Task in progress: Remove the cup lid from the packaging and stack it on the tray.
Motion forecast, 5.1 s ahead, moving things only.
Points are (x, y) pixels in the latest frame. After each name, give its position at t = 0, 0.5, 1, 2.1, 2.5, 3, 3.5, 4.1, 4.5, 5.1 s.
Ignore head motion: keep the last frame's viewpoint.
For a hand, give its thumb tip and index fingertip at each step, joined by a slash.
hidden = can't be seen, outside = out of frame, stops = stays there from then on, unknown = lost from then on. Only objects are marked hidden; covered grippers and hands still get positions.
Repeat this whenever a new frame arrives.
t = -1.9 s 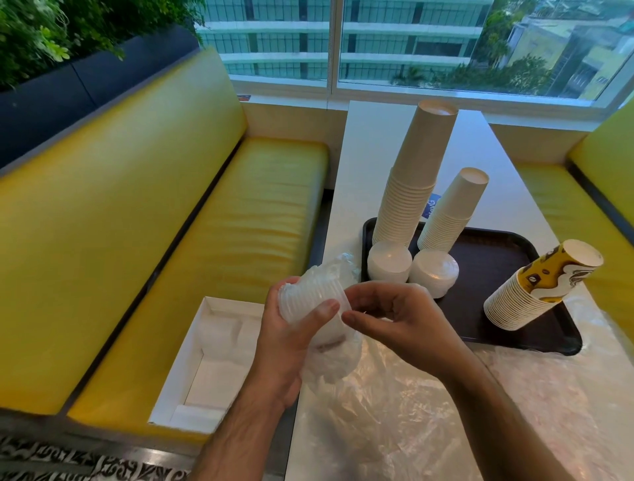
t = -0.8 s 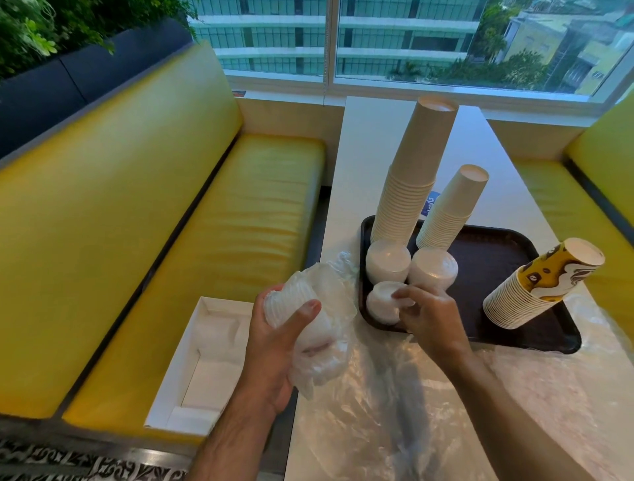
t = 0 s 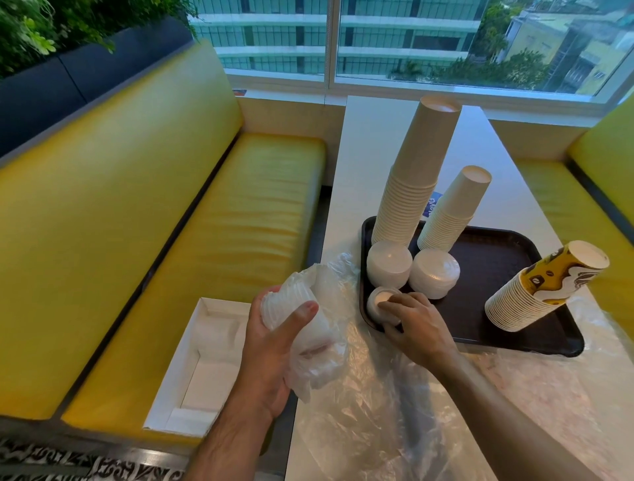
clear plastic sleeve of cup lids: (309, 323) (317, 323) (321, 315) (325, 319) (326, 319) (313, 332) (305, 334) (309, 333) (318, 323) (323, 325)
white plastic cup lid: hidden hidden hidden hidden (351, 309) (405, 294) (386, 301) (387, 303) hidden hidden
left hand: (316, 309)/(294, 283) (325, 309)/(300, 282) (339, 310)/(310, 282) (337, 315)/(321, 282) (339, 313)/(321, 281) (313, 307)/(300, 285) (301, 309)/(290, 289) (308, 309)/(294, 288) (326, 309)/(306, 289) (336, 316)/(312, 286)
right hand: (386, 323)/(381, 304) (387, 319)/(382, 296) (334, 325)/(331, 294) (342, 322)/(345, 311) (345, 323)/(347, 307) (387, 312)/(401, 294) (370, 318)/(384, 300) (368, 317)/(386, 298) (353, 307)/(352, 298) (344, 319)/(339, 310)

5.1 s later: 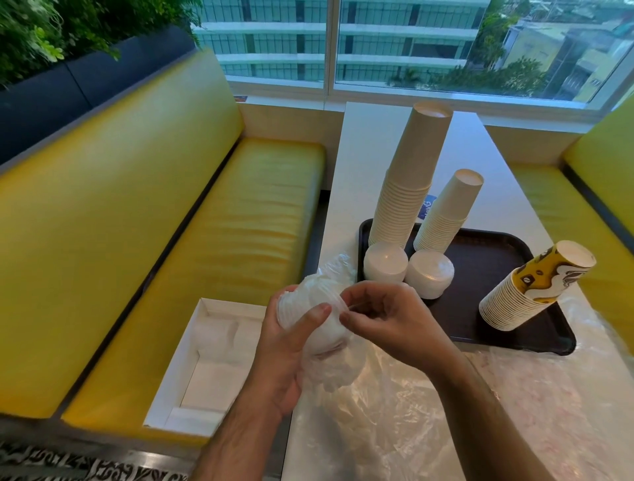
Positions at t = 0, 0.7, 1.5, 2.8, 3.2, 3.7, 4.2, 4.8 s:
clear plastic sleeve of cup lids: (319, 319) (318, 322) (310, 331) (324, 319) (332, 328) (333, 333) (324, 327) (319, 325)
white plastic cup lid: hidden (337, 309) (384, 300) (389, 291) stops
left hand: (331, 311)/(309, 283) (336, 317)/(322, 285) (303, 311)/(298, 291) (345, 299)/(320, 284) (346, 327)/(334, 285) (352, 320)/(338, 290) (343, 310)/(324, 285) (341, 314)/(324, 284)
right hand: (339, 314)/(334, 305) (335, 332)/(335, 313) (372, 312)/(383, 291) (325, 334)/(324, 307) (344, 335)/(339, 304) (345, 339)/(340, 308) (343, 343)/(337, 316) (338, 343)/(338, 320)

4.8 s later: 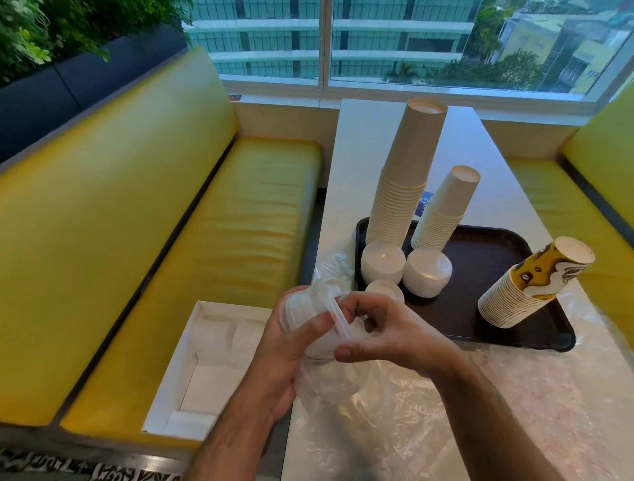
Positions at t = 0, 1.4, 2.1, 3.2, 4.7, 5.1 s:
clear plastic sleeve of cup lids: (315, 329) (311, 334) (311, 321) (310, 329) (312, 346) (313, 349)
white plastic cup lid: (338, 317) (382, 296) (383, 294) (383, 294) hidden hidden
white plastic cup lid: hidden hidden hidden (332, 329) (383, 295) (384, 295)
left hand: (337, 317)/(319, 287) (311, 310)/(303, 294) (338, 305)/(316, 293) (335, 312)/(320, 294) (315, 322)/(308, 304) (306, 303)/(305, 303)
right hand: (334, 347)/(334, 323) (367, 315)/(381, 288) (324, 341)/(324, 328) (336, 362)/(334, 342) (370, 309)/(379, 285) (369, 308)/(382, 282)

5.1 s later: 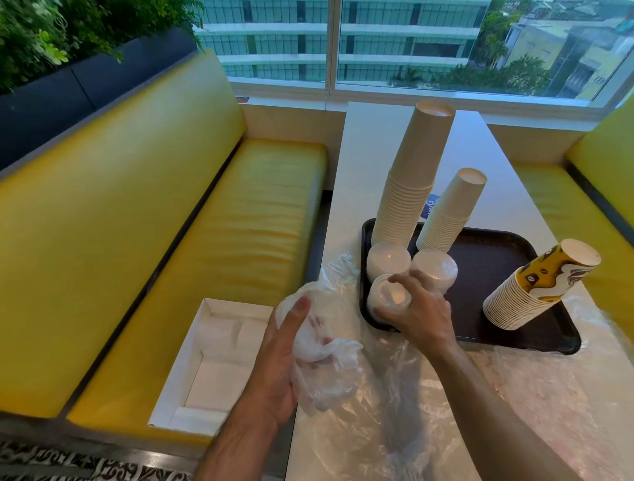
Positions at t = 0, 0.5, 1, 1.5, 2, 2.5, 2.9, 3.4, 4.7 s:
clear plastic sleeve of cup lids: (321, 344) (330, 342) (333, 341) (334, 320) (325, 337) (351, 321) (349, 334) (349, 339) (333, 334)
white plastic cup lid: hidden hidden hidden (346, 312) (390, 274) hidden hidden hidden hidden
white plastic cup lid: hidden hidden hidden hidden hidden hidden (353, 297) (354, 299) (391, 291)
left hand: (316, 299)/(313, 300) (304, 293)/(335, 296) (323, 299)/(323, 285) (328, 312)/(317, 291) (302, 307)/(319, 306) (325, 295)/(338, 292) (328, 297)/(343, 293) (331, 300)/(348, 300) (290, 287)/(335, 292)
right hand: (375, 307)/(387, 282) (335, 329)/(325, 320) (331, 335)/(333, 321) (362, 296)/(350, 302) (405, 267)/(404, 263) (365, 296)/(360, 292) (347, 322)/(354, 305) (339, 329)/(351, 308) (375, 291)/(378, 263)

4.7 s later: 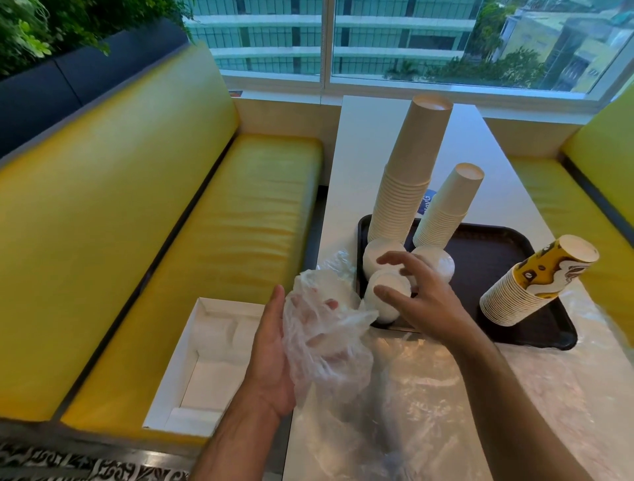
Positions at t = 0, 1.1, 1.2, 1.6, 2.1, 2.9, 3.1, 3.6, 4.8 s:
clear plastic sleeve of cup lids: (329, 335) (373, 304) (385, 300) (413, 317) (418, 309) (412, 380) (416, 394) (443, 404) (415, 416)
left hand: (285, 288)/(331, 292) (358, 317)/(354, 302) (375, 347)/(333, 296) (412, 370)/(391, 330) (415, 379)/(384, 320) (373, 478)/(370, 352) (379, 471)/(364, 358) (390, 373)/(391, 342) (368, 385)/(368, 342)
right hand: (372, 290)/(375, 262) (414, 356)/(403, 326) (429, 346)/(425, 307) (449, 353)/(443, 318) (464, 359)/(445, 317) (448, 358)/(431, 310) (447, 366)/(436, 307) (462, 382)/(441, 317) (442, 395)/(435, 341)

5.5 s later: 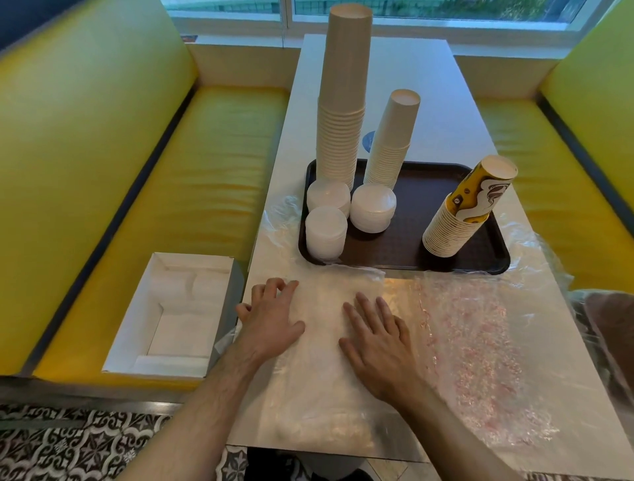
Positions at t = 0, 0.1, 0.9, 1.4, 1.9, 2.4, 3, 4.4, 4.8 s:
white cardboard box: (175, 314) (175, 314) (175, 314) (175, 314) (175, 314) (175, 314) (184, 317) (150, 315) (150, 315)
wrapped pack of cup lids: hidden hidden (209, 286) (209, 286) (209, 286) (209, 286) (209, 286) (182, 234) (223, 224)
left hand: (302, 318)/(295, 275) (302, 322)/(295, 280) (302, 323)/(298, 282) (307, 312)/(297, 272) (231, 303)/(231, 280) (153, 315)/(130, 282) (133, 331)/(120, 295) (148, 216)/(167, 210) (186, 216)/(208, 189)
right hand: (342, 334)/(349, 296) (344, 333)/(351, 296) (328, 373)/(329, 338) (338, 346)/(334, 316) (275, 297)/(261, 275) (190, 286)/(192, 261) (205, 308)/(196, 267) (150, 258)/(159, 204) (192, 268)/(226, 153)

